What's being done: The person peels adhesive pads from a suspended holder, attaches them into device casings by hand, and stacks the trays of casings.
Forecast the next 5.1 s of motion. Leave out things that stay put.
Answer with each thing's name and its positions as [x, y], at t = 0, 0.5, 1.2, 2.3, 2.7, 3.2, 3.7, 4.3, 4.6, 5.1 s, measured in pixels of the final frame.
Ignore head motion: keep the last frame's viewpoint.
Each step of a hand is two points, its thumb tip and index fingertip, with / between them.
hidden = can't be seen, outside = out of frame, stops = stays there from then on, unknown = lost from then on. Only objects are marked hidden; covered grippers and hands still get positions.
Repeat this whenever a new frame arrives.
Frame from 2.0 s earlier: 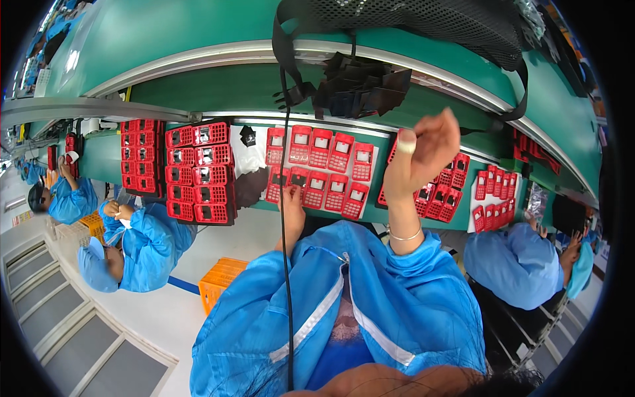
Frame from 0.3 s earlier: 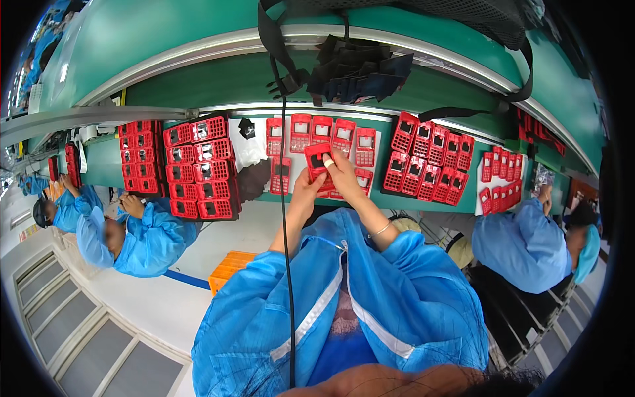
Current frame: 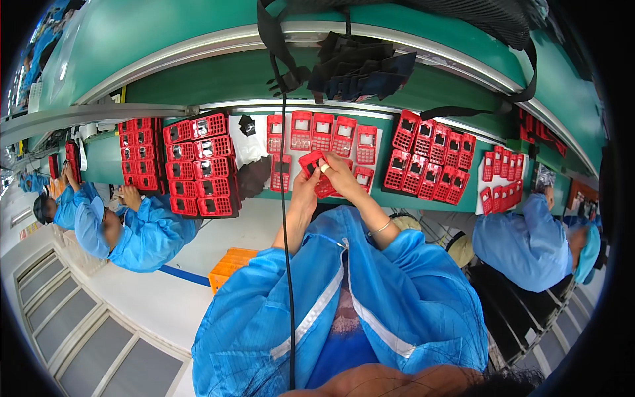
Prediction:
red phone casing: [280, 173] [280, 173] [280, 173] [290, 176] [291, 176] [299, 166] [297, 166] [297, 169] [287, 177] [293, 171]
left hand: [318, 167]/[319, 159] [318, 164]/[323, 158] [320, 173]/[316, 158] [280, 179]/[276, 168] [280, 176]/[276, 171] [295, 175]/[292, 166] [300, 170]/[300, 163] [298, 171]/[300, 163] [289, 178]/[288, 167] [301, 179]/[298, 162]
right hand: [322, 160]/[318, 156] [323, 165]/[324, 146] [321, 174]/[320, 168] [343, 142]/[344, 135] [302, 174]/[306, 159] [299, 162]/[302, 148] [306, 161]/[305, 147] [305, 169]/[307, 163] [308, 162]/[311, 159] [298, 175]/[301, 169]

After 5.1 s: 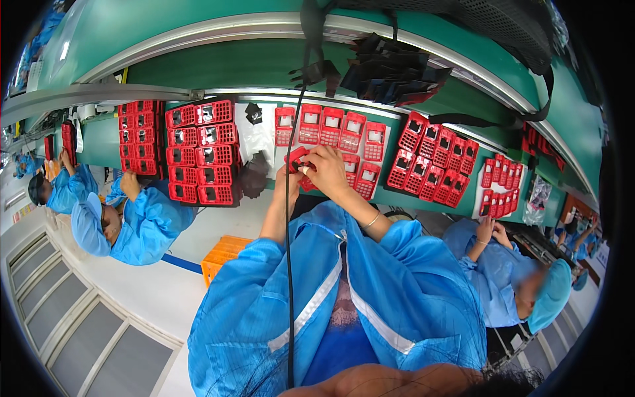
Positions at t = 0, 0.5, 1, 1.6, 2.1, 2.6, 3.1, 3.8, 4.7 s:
red phone casing: [300, 164] [300, 163] [283, 162] [402, 164] stops
white tray of red casings: [329, 149] [329, 149] [329, 149] [326, 152] [334, 147] [411, 154] [442, 157] stops
left hand: [305, 171]/[303, 154] [303, 172]/[301, 156] [278, 164]/[274, 148] [282, 158]/[279, 153] [285, 155]/[283, 145] [366, 155]/[364, 145] [396, 154]/[390, 138] [421, 198]/[443, 183] [426, 185]/[437, 172]
right hand: [304, 168]/[308, 162] [307, 168]/[308, 166] [422, 79]/[440, 76] [366, 153]/[387, 144] [379, 149]/[395, 130] [452, 160]/[462, 143] [472, 174]/[481, 168] [472, 186]/[474, 183] [440, 176]/[448, 174]

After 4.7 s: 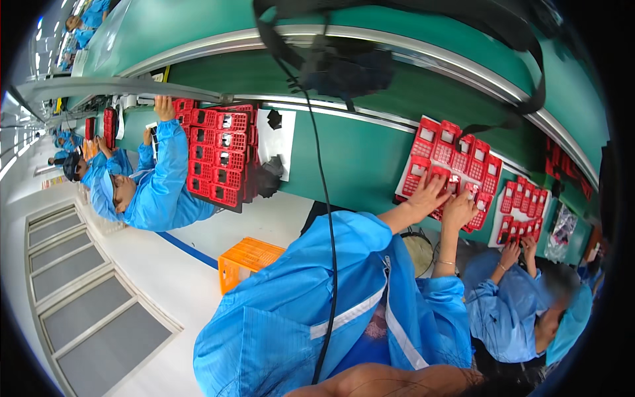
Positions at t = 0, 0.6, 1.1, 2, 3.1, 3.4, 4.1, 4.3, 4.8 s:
stack of black trays with red casings: [220, 156] [220, 156] [222, 148] [218, 149] [342, 140] [347, 140] [353, 140] stops
clump of black film pieces: [270, 176] [270, 176] [270, 176] [270, 176] hidden hidden [257, 166] [265, 144] [257, 146]
left hand: [437, 203]/[449, 190] [241, 213]/[249, 210] [228, 193]/[236, 181] [216, 192]/[226, 183] [286, 142]/[301, 144] [293, 173]/[300, 166] [272, 186]/[267, 162] [284, 165]/[271, 138] [269, 150]/[267, 152]
right hand: [454, 195]/[463, 194] [290, 117]/[290, 115] [233, 99]/[244, 105] [223, 101]/[240, 106] [411, 153]/[400, 150] [411, 152]/[401, 150] stops

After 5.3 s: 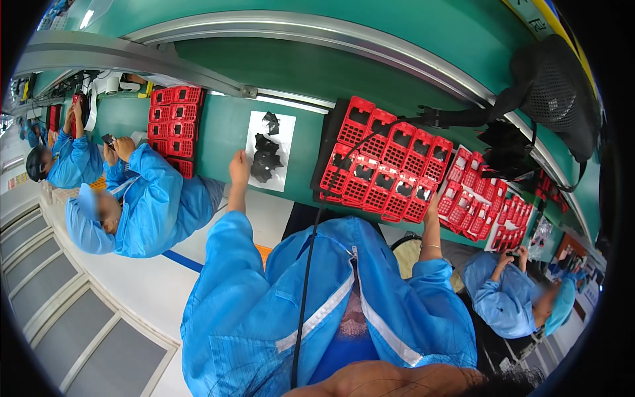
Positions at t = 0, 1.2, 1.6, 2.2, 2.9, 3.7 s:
white paper sheet with black scraps: [268, 150] [291, 151] [292, 154] [295, 160] stops
red phone casing: [439, 159] [439, 159] [439, 159] [460, 181] [477, 224] [495, 248]
left hand: [246, 151]/[245, 149] [312, 205]/[310, 203] [299, 146]/[293, 126] [353, 177]/[362, 171] [418, 186]/[427, 166] [415, 166]/[421, 162]
right hand: [431, 184]/[422, 181] [438, 221]/[433, 215] [433, 197]/[433, 190] [451, 157]/[452, 158] [436, 174]/[439, 165] [443, 181]/[448, 181]

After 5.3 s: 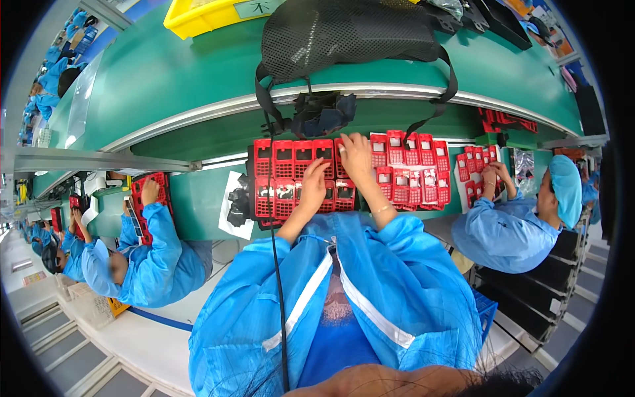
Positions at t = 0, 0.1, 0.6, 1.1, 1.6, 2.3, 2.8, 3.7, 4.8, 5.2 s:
red phone casing: [323, 157] [324, 158] [327, 161] [334, 170] [329, 176] [321, 161] [317, 154] stops
red phone casing: [304, 158] [304, 158] [304, 158] [304, 158] [304, 158] [304, 158] [301, 156] [305, 164] [305, 176] [299, 168]
left hand: [322, 174]/[328, 164] [316, 170]/[320, 160] [326, 171]/[326, 155] [329, 177]/[329, 161] [322, 171]/[326, 164] [316, 158]/[314, 145] [303, 170]/[304, 157] [312, 175]/[310, 163] [305, 165]/[311, 159] [302, 164]/[307, 158]
right hand: [343, 148]/[346, 137] [333, 141]/[335, 135] [327, 158]/[332, 138] [332, 163]/[332, 147] [332, 160]/[326, 151] [354, 113]/[364, 112] [340, 142]/[345, 139] [303, 162]/[311, 139] [318, 152]/[311, 146] [317, 165]/[320, 163]

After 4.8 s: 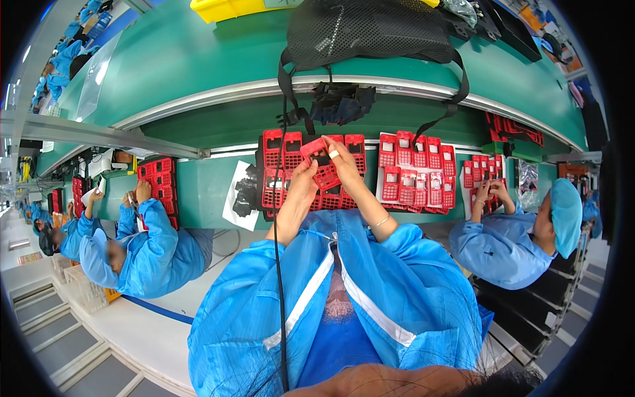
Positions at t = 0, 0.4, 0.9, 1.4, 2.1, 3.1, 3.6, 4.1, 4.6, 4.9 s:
red phone casing: [320, 164] [318, 152] [312, 147] [306, 141] stops
red phone casing: [293, 151] [293, 151] [293, 151] [293, 151] [295, 149] [312, 157] [311, 165] [310, 162] [300, 149] [297, 151]
left hand: [314, 160]/[321, 154] [312, 159]/[317, 153] [308, 155]/[299, 140] [295, 158]/[289, 143] [295, 163]/[283, 147] [312, 168]/[312, 160] [306, 162]/[307, 155] [307, 161]/[310, 154] [291, 146]/[283, 134] [267, 154]/[262, 147]
right hand: [329, 147]/[322, 141] [327, 160]/[330, 158] [377, 93]/[391, 91] [382, 89]/[394, 87] [307, 137]/[307, 132] [312, 154]/[316, 132] [317, 153]/[311, 142] [317, 162]/[320, 159] [389, 88]/[407, 89] [382, 89]/[414, 84]

